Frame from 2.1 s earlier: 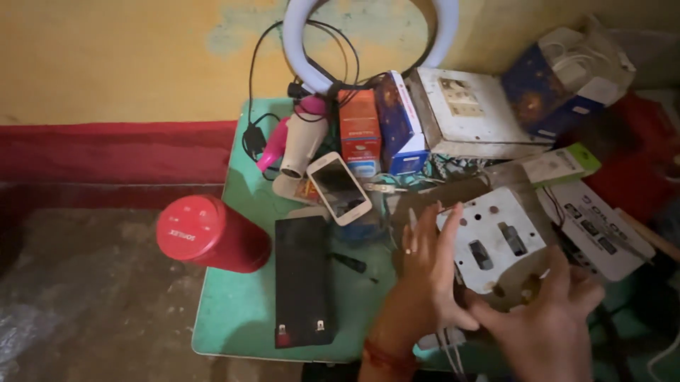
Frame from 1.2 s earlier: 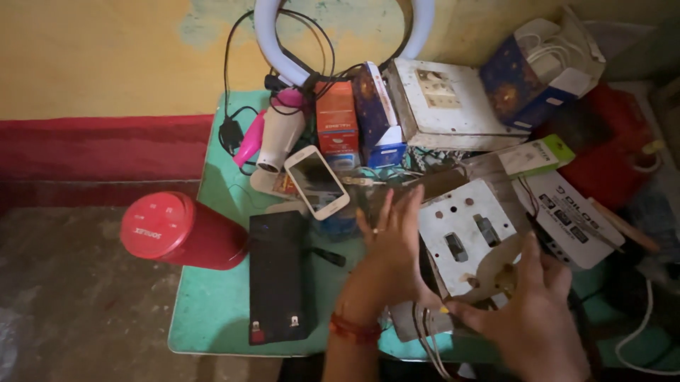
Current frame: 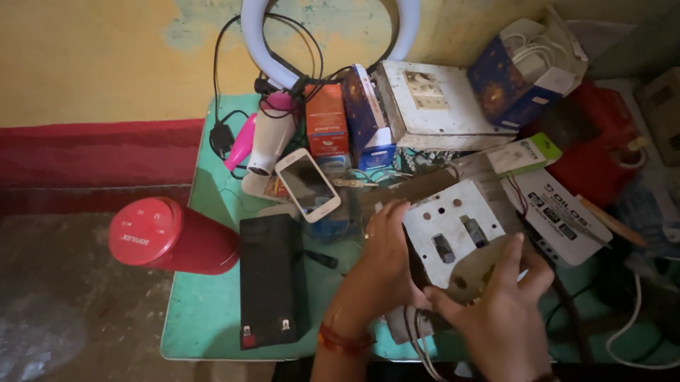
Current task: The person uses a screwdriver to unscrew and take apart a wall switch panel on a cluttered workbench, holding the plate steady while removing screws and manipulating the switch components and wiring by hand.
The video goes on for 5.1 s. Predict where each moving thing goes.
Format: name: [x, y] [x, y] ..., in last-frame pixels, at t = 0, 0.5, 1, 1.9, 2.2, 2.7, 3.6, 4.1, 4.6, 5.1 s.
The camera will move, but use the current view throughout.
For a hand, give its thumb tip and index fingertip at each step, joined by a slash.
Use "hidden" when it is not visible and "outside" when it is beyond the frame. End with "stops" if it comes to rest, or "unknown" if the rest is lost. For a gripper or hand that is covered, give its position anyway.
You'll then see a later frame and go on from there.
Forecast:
yellow-handled screwdriver: hidden hidden hidden [588, 345] [568, 340] [570, 351] [572, 374] [580, 354] hidden hidden
left hand: [436, 298]/[404, 203] [434, 315]/[407, 208] [433, 303]/[412, 193] [443, 310]/[405, 196] [440, 305]/[403, 199] [435, 309]/[400, 205] [429, 310]/[386, 206] [434, 315]/[387, 202] stops
right hand: [431, 293]/[524, 235] [437, 294]/[521, 235] [433, 293]/[526, 234] [434, 286]/[513, 233] [433, 290]/[506, 233] [427, 285]/[505, 234] [421, 291]/[519, 240] [416, 281]/[510, 232] [424, 279]/[515, 230] [425, 278]/[513, 230]

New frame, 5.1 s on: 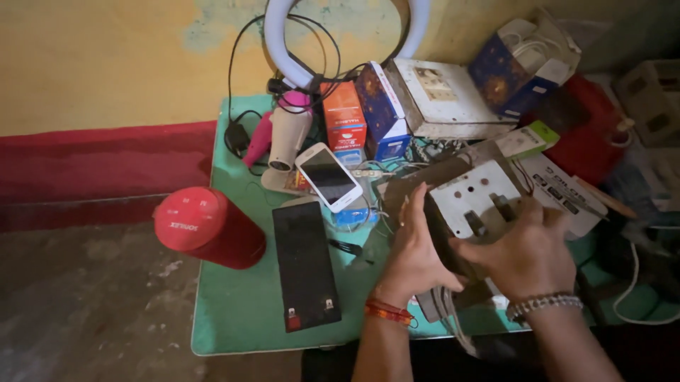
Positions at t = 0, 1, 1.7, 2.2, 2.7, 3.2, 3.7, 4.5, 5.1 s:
white switch panel box on wooden board: [481, 210] [500, 207] [495, 215] [483, 193] [477, 181] [473, 195] [473, 200] [472, 207] [465, 192]
left hand: [465, 286]/[420, 184] [512, 264]/[484, 166] [518, 259]/[497, 147] [503, 211]/[485, 125] [495, 185]/[480, 120] [497, 189]/[468, 134] [493, 199]/[450, 155] [495, 213]/[460, 160] [492, 192]/[449, 165]
right hand: [456, 252]/[530, 205] [513, 236]/[548, 192] [579, 236]/[562, 231] [565, 230]/[550, 245] [551, 240]/[556, 264] [546, 240]/[540, 255] [549, 257]/[549, 254] [540, 247]/[540, 265] [548, 234]/[543, 260]

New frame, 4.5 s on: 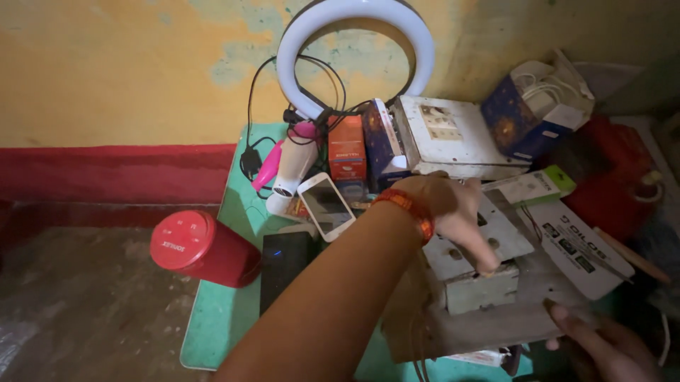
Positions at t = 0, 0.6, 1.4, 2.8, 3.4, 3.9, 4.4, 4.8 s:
white switch panel box on wooden board: [478, 253] [466, 238] [477, 231] [488, 279] [484, 271] [467, 268] [470, 268] [486, 270]
left hand: [483, 271]/[460, 204] [478, 248]/[446, 209] [468, 227]/[449, 163] [498, 349]/[496, 215] [487, 338]/[477, 215] [344, 226]/[343, 214] [388, 248]/[377, 248] [400, 230]/[393, 242]
right hand: [561, 305]/[562, 325] [566, 293]/[558, 323] [570, 283]/[561, 320] [550, 302]/[551, 296] [488, 308]/[528, 283] [456, 301]/[519, 255] [436, 309]/[505, 242] [466, 312]/[555, 264]

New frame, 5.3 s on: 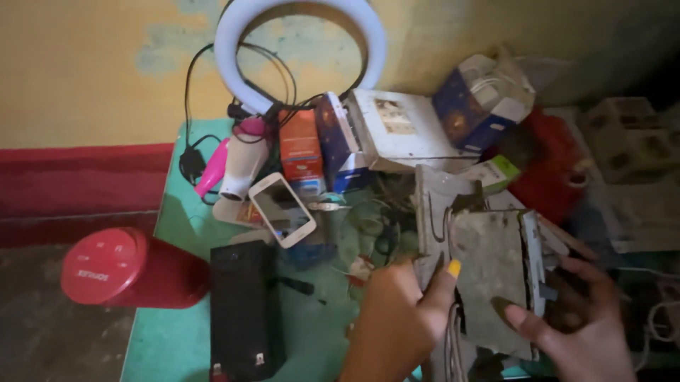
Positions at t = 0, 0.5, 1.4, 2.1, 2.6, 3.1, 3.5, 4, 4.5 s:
white switch panel box on wooden board: [491, 274] [515, 283] [534, 287] [543, 289] [509, 275] [478, 248] [445, 257] stops
yellow-handled screwdriver: hidden hidden [592, 314] [600, 320] hidden hidden hidden [534, 354] [531, 351]
left hand: [457, 270]/[432, 284] [497, 301]/[461, 274] [494, 310]/[483, 256] [502, 317]/[492, 259] [453, 282]/[447, 260] [393, 243]/[398, 244] [371, 253]/[356, 255] [450, 334]/[403, 218] [448, 327]/[409, 228]
right hand: [512, 300]/[578, 268] [558, 282]/[559, 265] [565, 297]/[561, 268] [575, 311]/[562, 272] [596, 282]/[556, 267] [548, 280]/[532, 287] [510, 297]/[505, 286] [509, 293]/[505, 288] [514, 286]/[507, 279]

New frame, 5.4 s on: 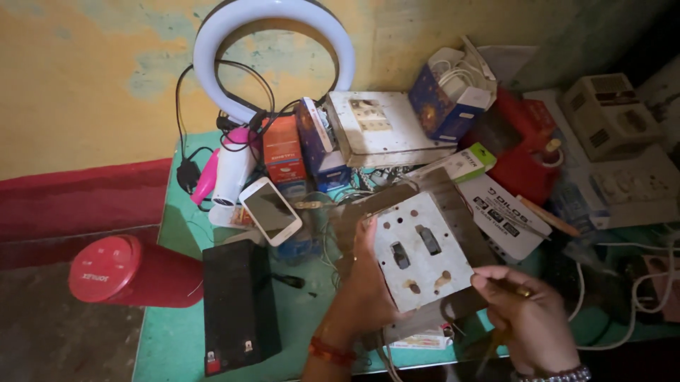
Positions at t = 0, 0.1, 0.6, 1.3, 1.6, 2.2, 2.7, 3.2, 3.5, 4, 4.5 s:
white switch panel box on wooden board: [414, 250] [414, 250] [412, 248] [408, 244] [411, 245] [409, 236] [432, 222] [428, 213] [436, 221] stops
yellow-handled screwdriver: [498, 337] [499, 335] [495, 334] [488, 328] [489, 338] [482, 321] [494, 314] hidden hidden hidden hidden
left hand: [421, 312]/[370, 219] [420, 312]/[371, 220] [422, 312]/[368, 220] [420, 312]/[368, 219] [420, 311]/[366, 218] [426, 329]/[356, 217] [423, 270]/[407, 151] [420, 234]/[403, 145] [428, 251]/[414, 157] [439, 276]/[416, 176] [436, 274]/[410, 166]
right hand: [482, 278]/[478, 273] [484, 273]/[480, 267] [483, 274]/[476, 267] [482, 261]/[474, 256] [488, 267]/[478, 267] [483, 254]/[476, 246] [496, 238]/[482, 229] [490, 268]/[483, 273] [412, 319]/[418, 327] [390, 334]/[393, 338] [402, 325]/[404, 326]

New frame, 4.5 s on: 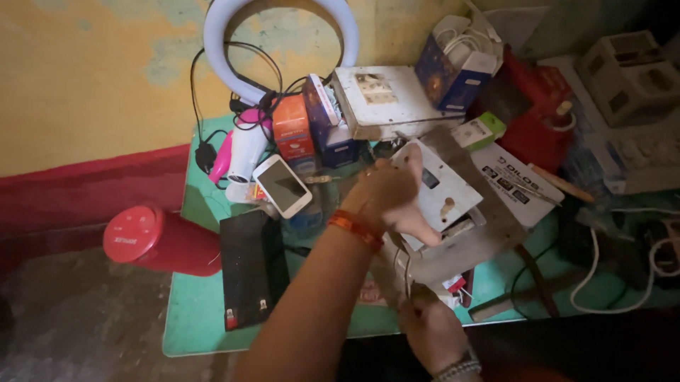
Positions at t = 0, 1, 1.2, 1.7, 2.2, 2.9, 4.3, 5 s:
white switch panel box on wooden board: [436, 199] [423, 204] [429, 205] [432, 209] [440, 209] [424, 201] [419, 205] [417, 206]
left hand: [430, 248]/[406, 144] [353, 228]/[337, 228] [346, 217]/[338, 198] [358, 168]/[363, 170] [344, 218]/[332, 207] [362, 220]/[346, 213] [359, 224]/[343, 215] [358, 225]/[344, 217]
right hand: [402, 302]/[405, 303] [385, 292]/[390, 299] [397, 292]/[403, 303] [424, 319]/[426, 313] [447, 285]/[462, 279] [544, 270]/[559, 257] [415, 259]/[470, 197] [401, 257]/[465, 201]

